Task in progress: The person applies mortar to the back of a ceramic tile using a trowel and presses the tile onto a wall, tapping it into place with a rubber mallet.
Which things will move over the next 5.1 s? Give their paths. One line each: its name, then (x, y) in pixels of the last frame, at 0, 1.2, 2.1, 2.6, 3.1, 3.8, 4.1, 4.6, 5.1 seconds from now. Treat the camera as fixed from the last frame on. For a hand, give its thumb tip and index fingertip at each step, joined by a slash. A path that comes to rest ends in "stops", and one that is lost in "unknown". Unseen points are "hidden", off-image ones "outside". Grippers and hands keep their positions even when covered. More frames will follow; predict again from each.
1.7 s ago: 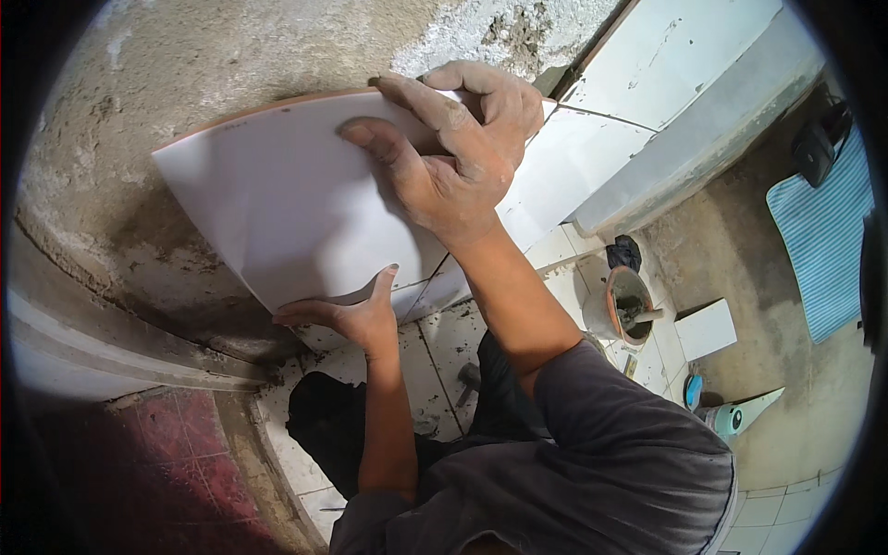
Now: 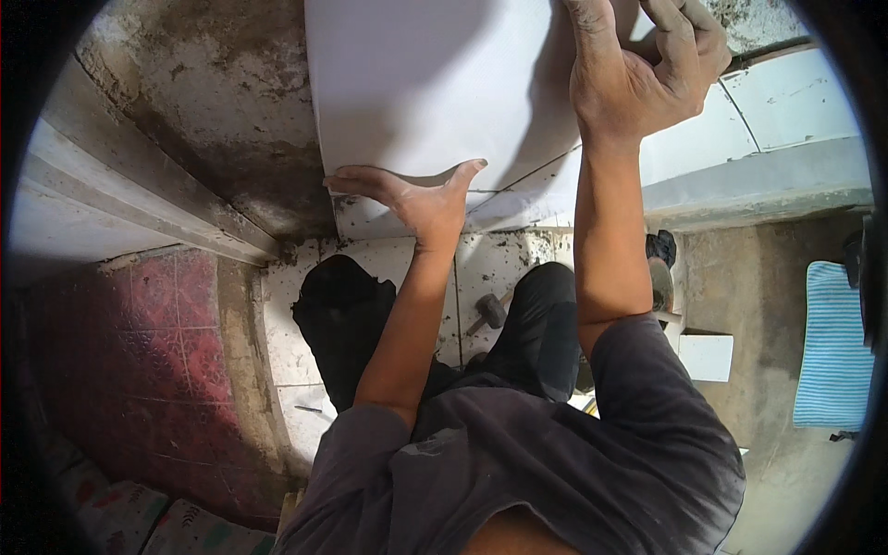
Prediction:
large white ceramic tile: (437, 76) (463, 80) (486, 55) (409, 56) (414, 51) (407, 49) (379, 87) (352, 52) (370, 59)
wide bucket of mortar with trowel: hidden hidden (643, 337) (643, 337) (643, 337) (643, 337) (643, 337) (607, 343) (687, 339)
left hand: (475, 162)/(341, 170) (437, 151)/(309, 161) (394, 128)/(299, 126) (372, 133)/(286, 128) (387, 138)/(290, 125) (375, 124)/(258, 127) (377, 122)/(274, 115) (370, 116)/(262, 110) (366, 124)/(272, 115)
right hand: outside (512, 2)/outside (489, 119)/(538, 90) (407, 234)/(438, 204) (411, 190)/(444, 172) (410, 314)/(414, 310) (633, 342)/(631, 341) (519, 365)/(526, 364) (491, 312)/(491, 297)

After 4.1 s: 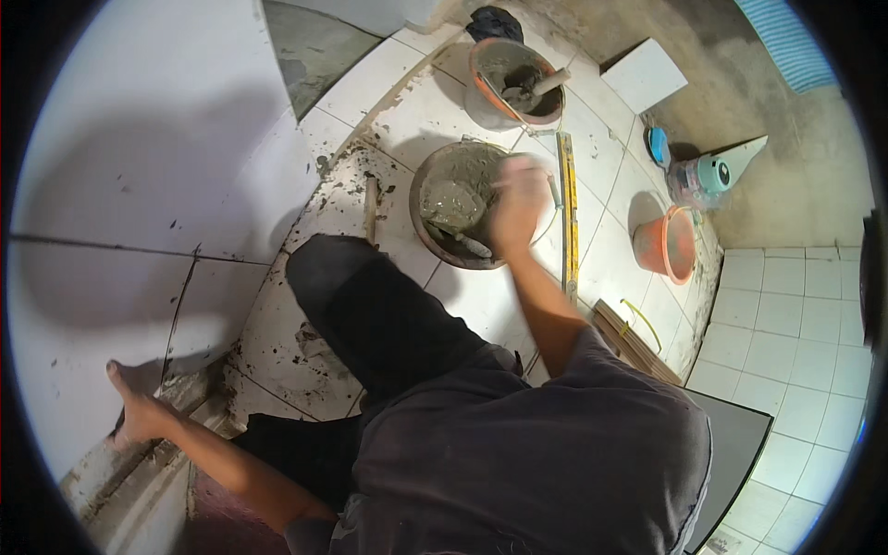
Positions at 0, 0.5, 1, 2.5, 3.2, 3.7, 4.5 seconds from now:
large white ceramic tile: (97, 333) (73, 357) (79, 339) (74, 302) (78, 300) (77, 298) (80, 280)
rubber mallet with wooden handle: (370, 215) (370, 215) (370, 215) (162, 327) (166, 325) (216, 330) (126, 347)
wide bucket of mortar with trowel: (466, 204) (474, 201) (283, 441) stops
left hand: (114, 356)/(104, 418) (109, 365)/(101, 424) (114, 366)/(103, 422) (122, 339)/(108, 423) (123, 343)/(109, 413) (123, 340)/(106, 412) (127, 342)/(112, 402)
right hand: (500, 172)/(499, 172) (458, 263)/(467, 253) (387, 252)/(374, 241) (180, 313)/(170, 281) (175, 306)/(166, 280) (228, 312)/(219, 285) (152, 325)/(146, 303)

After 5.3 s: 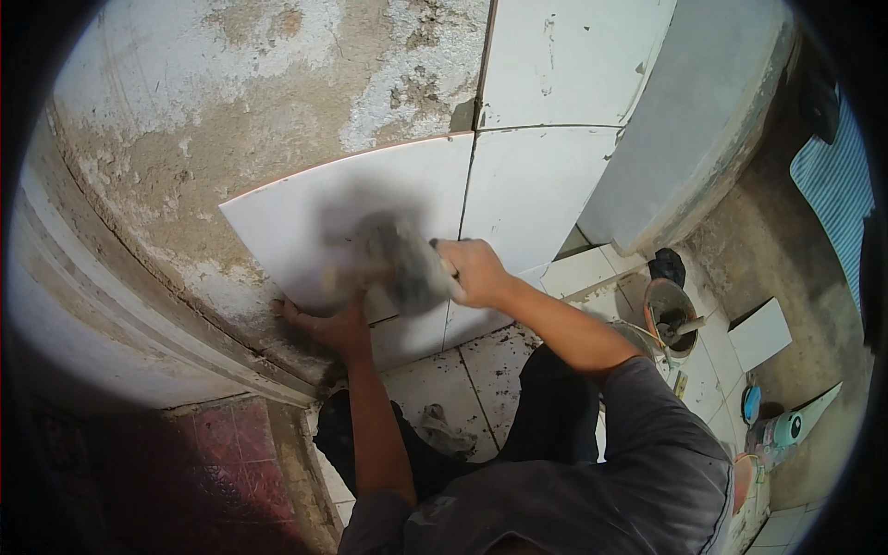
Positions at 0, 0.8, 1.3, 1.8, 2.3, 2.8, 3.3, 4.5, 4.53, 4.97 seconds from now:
rubber mallet with wooden handle: (409, 268) (397, 254) (395, 256) (392, 254) (404, 264) (400, 273) (407, 275) (412, 268) (413, 270) (393, 277)
right hand: (440, 286)/(439, 280) (427, 278)/(432, 269) (428, 274)/(434, 270) (418, 278)/(429, 274) (426, 277)/(433, 273) (415, 300)/(425, 291) (416, 282)/(427, 277) (407, 298)/(405, 275) (408, 299)/(405, 274) (394, 296)/(391, 270)

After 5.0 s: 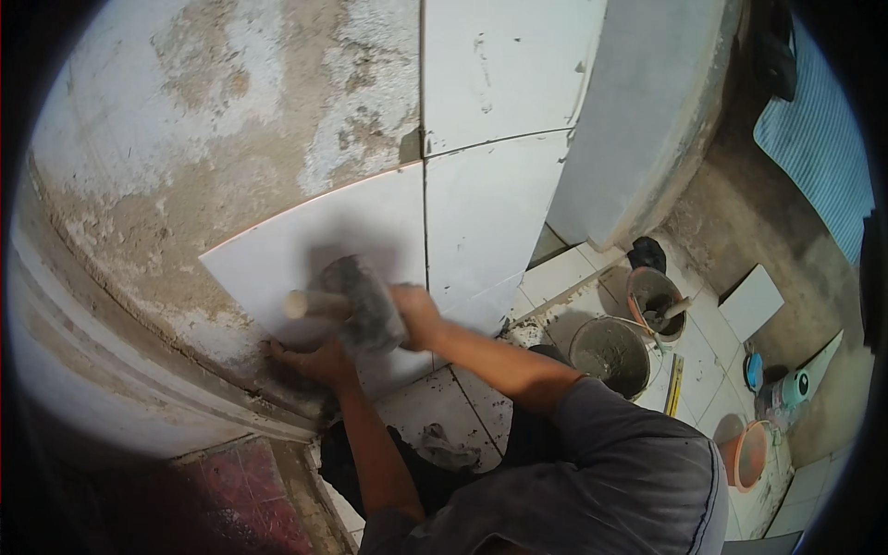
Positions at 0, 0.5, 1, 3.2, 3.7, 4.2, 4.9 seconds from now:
large white ceramic tile: (330, 258) (325, 260) (324, 259) (342, 286) (344, 288) (348, 306) (330, 268)
rubber mallet with wooden handle: (365, 307) (438, 395) (421, 431) (427, 437) stops
left hand: (331, 316)/(271, 334) (336, 314)/(264, 340) (338, 313)/(266, 334) (279, 331)/(290, 334) stops
right hand: (374, 324)/(368, 300) (433, 412)/(433, 406) (422, 413)/(427, 410) unknown

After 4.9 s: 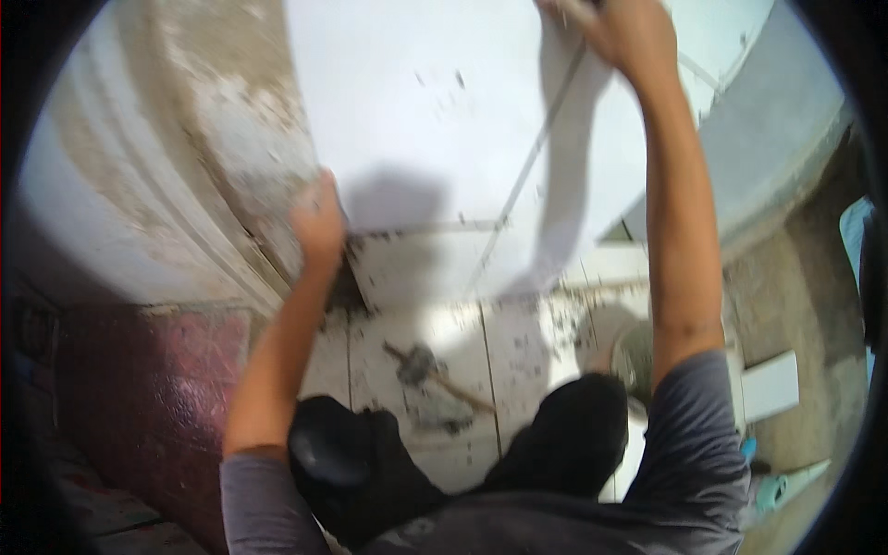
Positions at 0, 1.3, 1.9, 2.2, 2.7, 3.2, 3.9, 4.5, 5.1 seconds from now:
large white ceramic tile: (423, 97) (416, 98) (422, 86) (413, 87) (410, 86) (424, 77) (423, 131) (418, 133) (422, 94)
rubber mallet with wooden handle: (429, 372) (466, 324) (394, 131) (396, 135) (410, 92) (439, 60) (453, 111) (485, 117) (483, 329)
left hand: (325, 172)/(331, 180) (432, 195)/(320, 163) (449, 177)/(390, 143) (435, 171)/(394, 140) (434, 164)/(394, 125) (451, 171)/(391, 125) (484, 186)/(407, 116) (480, 186)/(406, 116) (437, 149)/(350, 98)
right hand: outside (503, 345)/(498, 339) (452, 185)/(473, 168) (446, 184)/(468, 167) (441, 173)/(463, 158) (455, 139)/(475, 138) (497, 122)/(522, 116) (506, 120)/(530, 118) (508, 354)/(518, 352)

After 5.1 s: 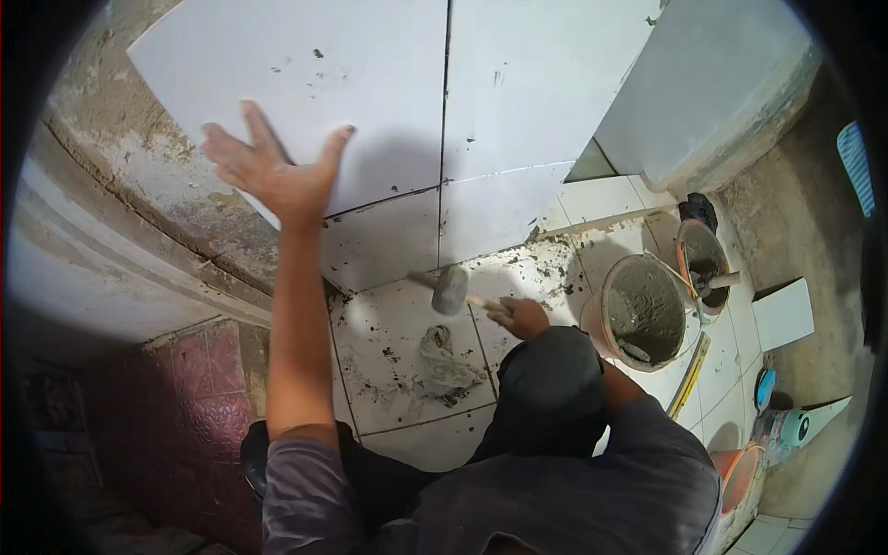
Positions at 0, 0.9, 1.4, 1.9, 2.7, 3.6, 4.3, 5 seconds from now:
large white ceramic tile: (312, 76) (313, 88) (312, 77) (307, 70) (328, 57) (305, 79) stops
rubber mallet with wooden handle: (459, 294) (460, 311) (460, 311) (460, 311) (460, 311) (450, 305) (379, 114) (347, 167)
left hand: (345, 126)/(240, 107) (213, 101)/(187, 118) (195, 107)/(185, 128) (194, 85)/(114, 97) (265, 36)/(169, 0) (338, 161)/(220, 160) (330, 149)/(222, 155) (324, 143)/(227, 150)
right hand: (491, 316)/(503, 311) (390, 209)/(431, 183) (390, 208)/(439, 191) (374, 183)/(443, 155) (261, 313)/(258, 293) (460, 317)/(463, 306) (389, 144)/(392, 124) (376, 160)/(380, 145)

